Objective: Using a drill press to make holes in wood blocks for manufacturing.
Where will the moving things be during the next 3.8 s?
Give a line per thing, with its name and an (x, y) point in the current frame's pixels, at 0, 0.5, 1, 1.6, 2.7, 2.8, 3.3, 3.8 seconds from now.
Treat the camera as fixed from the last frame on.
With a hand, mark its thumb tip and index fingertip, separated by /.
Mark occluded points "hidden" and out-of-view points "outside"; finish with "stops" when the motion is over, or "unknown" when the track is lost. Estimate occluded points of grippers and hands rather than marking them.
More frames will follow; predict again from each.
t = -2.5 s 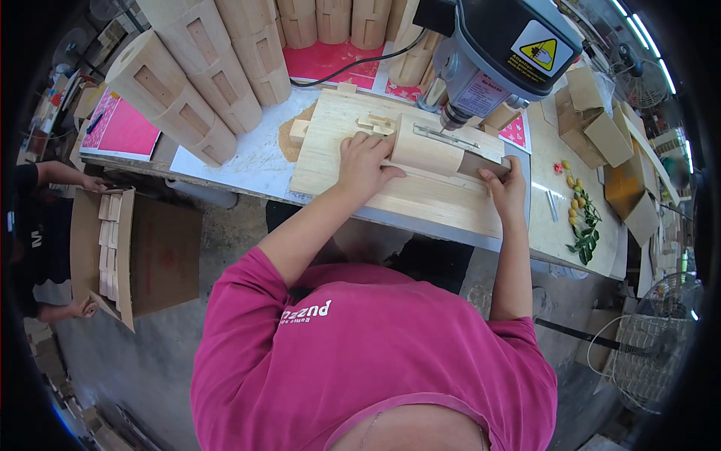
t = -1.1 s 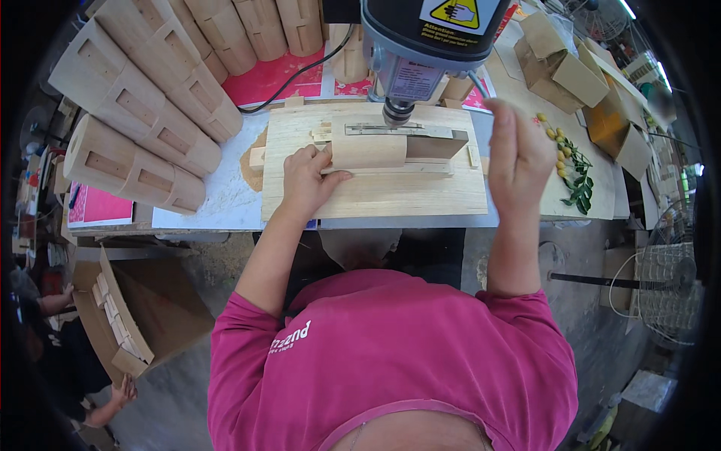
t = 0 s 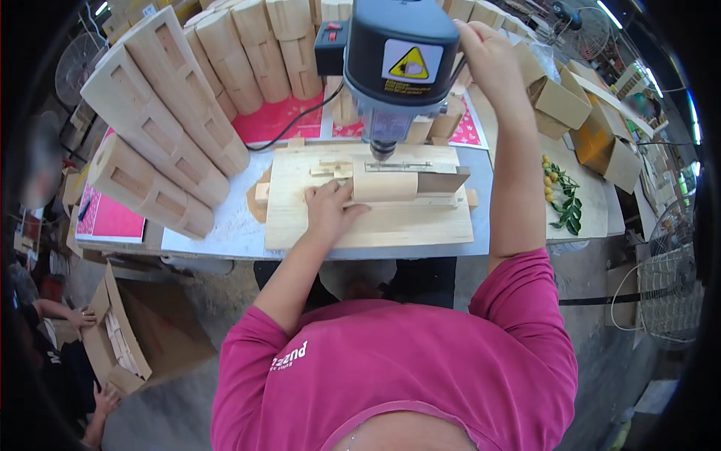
slotted cylindrical wood block: (385, 180) (383, 182) (387, 179) (396, 178) (300, 250) (310, 250) (371, 227) (379, 183)
wooden drilling jig with metal guide: (426, 186) (426, 186) (427, 186) (439, 186) (399, 250) (394, 251) (417, 236) (421, 191)
drill press feed lever with red knob: (458, 69) (439, 134) hidden hidden hidden hidden (475, 59) hidden
left hand: (365, 213)/(354, 186) (365, 213)/(354, 185) (375, 211)/(364, 185) (382, 209)/(371, 183) (271, 227)/(279, 240) (282, 228)/(289, 241) (353, 235)/(345, 233) (360, 220)/(343, 182)
right hand: (459, 29)/(458, 45) (453, 165)/(446, 160) (470, 154)/(458, 152) (482, 99)/(477, 86) (459, 246)/(457, 231) (456, 243)/(455, 229) (441, 232)/(441, 219) (438, 191)/(447, 172)

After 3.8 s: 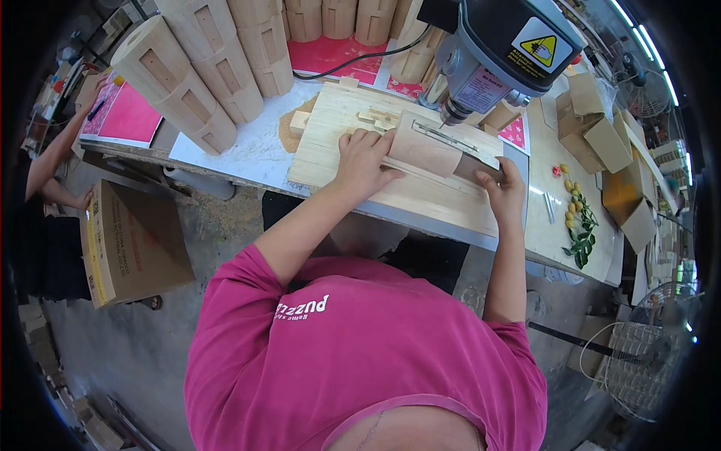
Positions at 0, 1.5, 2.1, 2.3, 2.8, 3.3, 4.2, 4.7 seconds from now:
slotted cylindrical wood block: (427, 147) (412, 140) (420, 138) stops
left hand: (397, 176)/(392, 133) (379, 165)/(379, 132) (398, 164)/(390, 140) (400, 161)/(394, 136) (399, 171)/(392, 133) (401, 170)/(395, 137) (396, 168)/(394, 133) (397, 166)/(394, 131)
right hand: (480, 175)/(494, 161) (565, 40)/(565, 28) (493, 144)/(487, 147) (494, 140)/(490, 153) (496, 141)/(488, 147) (505, 144)/(507, 139) (512, 148)/(499, 144) (543, 139)/(531, 132)

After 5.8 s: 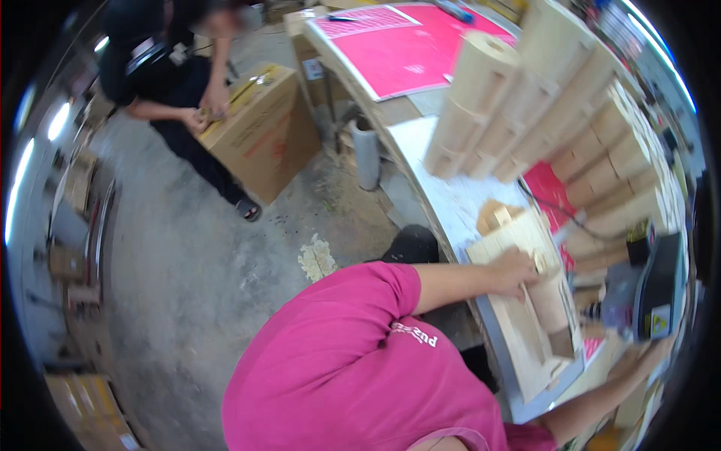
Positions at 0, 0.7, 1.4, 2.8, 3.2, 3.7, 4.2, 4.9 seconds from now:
slotted cylindrical wood block: (549, 302) (541, 295) (542, 294) (549, 314) (549, 315) (556, 315) stops
wooden drilling jig with metal guide: (558, 338) (550, 330) (552, 330) (556, 348) (560, 342) (562, 351) stops
drill press feed lever with red knob: hidden (671, 329) (612, 346) (616, 350) hidden hidden hidden hidden
left hand: (516, 299)/(529, 281) (511, 293)/(532, 272) (511, 292)/(530, 271) (520, 311)/(539, 290) (521, 312)/(532, 293) (527, 318)/(546, 295) stops
right hand: (678, 275)/(683, 256) (675, 311)/(665, 317) (595, 358)/(592, 355) (604, 362)/(598, 360) (574, 356)/(578, 349) (664, 333)/(670, 327) (617, 356)/(608, 346) (592, 346)/(591, 343)

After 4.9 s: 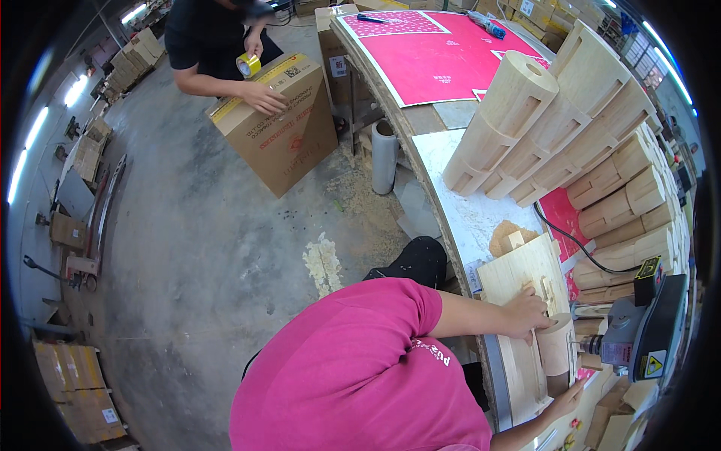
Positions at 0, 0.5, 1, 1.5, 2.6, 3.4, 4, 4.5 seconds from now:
slotted cylindrical wood block: (555, 345) (555, 348) (555, 350) (499, 291) (516, 352) (550, 324) stops
wooden drilling jig with metal guide: (554, 382) (554, 381) (552, 387) (494, 398) (520, 387) (552, 359) stops
drill press feed lever with red knob: hidden hidden hidden hidden (641, 364) hidden hidden (624, 388)
right hand: (584, 381)/(583, 377) (582, 379)/(582, 376) (553, 389)/(563, 384) (521, 410)/(520, 408) (524, 397)/(533, 392) (551, 366)/(571, 363) unknown

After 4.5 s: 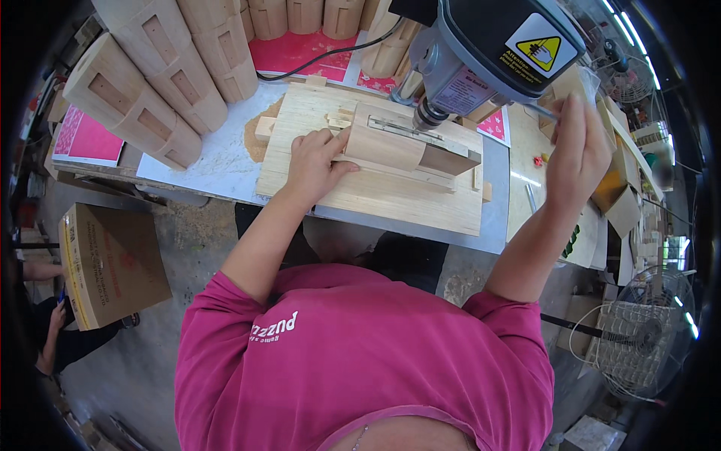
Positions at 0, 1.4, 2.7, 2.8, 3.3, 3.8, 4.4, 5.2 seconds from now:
slotted cylindrical wood block: (386, 139) (407, 148) (420, 144) (420, 140) (246, 189) (287, 203) (240, 231) (102, 195)
wooden drilling jig with metal guide: (433, 161) (452, 164) (464, 166) (463, 164) (395, 250) (401, 226) (416, 220) (403, 218)
drill press feed lever with red knob: (541, 110) (525, 102) hidden hidden hidden hidden hidden hidden
left hand: (354, 169)/(353, 129) (373, 174)/(367, 150) (395, 172)/(387, 143) (392, 170)/(382, 148) (213, 170)/(227, 166) (250, 179)/(252, 193) (193, 281)/(188, 202) (82, 235)/(87, 210)
right hand: (573, 98)/(556, 103) (554, 94)/(545, 105) (519, 122)/(509, 111) (475, 166)/(478, 150) (435, 229)/(434, 224) (455, 239)/(461, 221) (472, 232)/(474, 221) (456, 229)/(461, 215)

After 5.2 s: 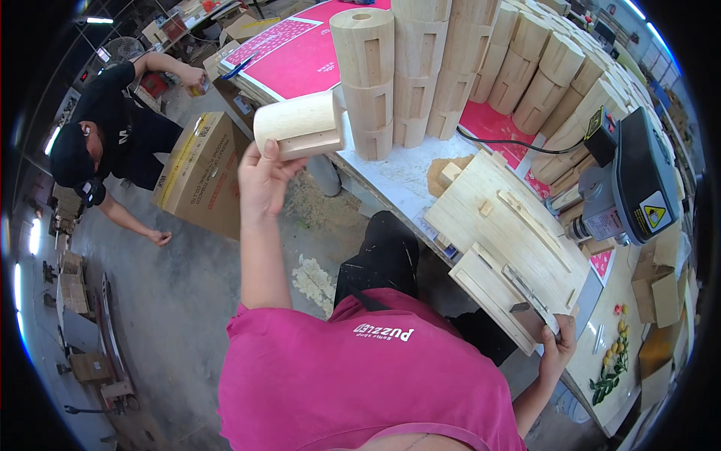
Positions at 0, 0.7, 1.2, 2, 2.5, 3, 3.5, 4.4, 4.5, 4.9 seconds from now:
slotted cylindrical wood block: (300, 127) outside stops
wooden drilling jig with metal guide: (510, 300) (515, 303) (515, 299) (545, 295) (537, 299) (536, 302) (537, 298) (553, 298) (541, 296) (522, 299)
slotted cylindrical wood block: hidden hidden hidden hidden hidden (601, 235) (610, 223) (491, 264) (474, 238) (478, 247)
left hand: (265, 139)/(278, 127) outside outside (496, 301)/(516, 274) (495, 294)/(516, 269) (491, 294)/(510, 272) (493, 292)/(510, 270) (492, 241)/(492, 200) (470, 222)/(468, 188) (472, 229)/(472, 197)
right hand: (543, 327)/(551, 318) (542, 336)/(552, 326) (544, 332)/(554, 323) (573, 317)/(577, 311) (620, 317)/(621, 310) (605, 246)/(615, 238) (597, 231)/(620, 222) (549, 330)/(592, 295) (563, 321)/(588, 305) (547, 324)/(559, 310)

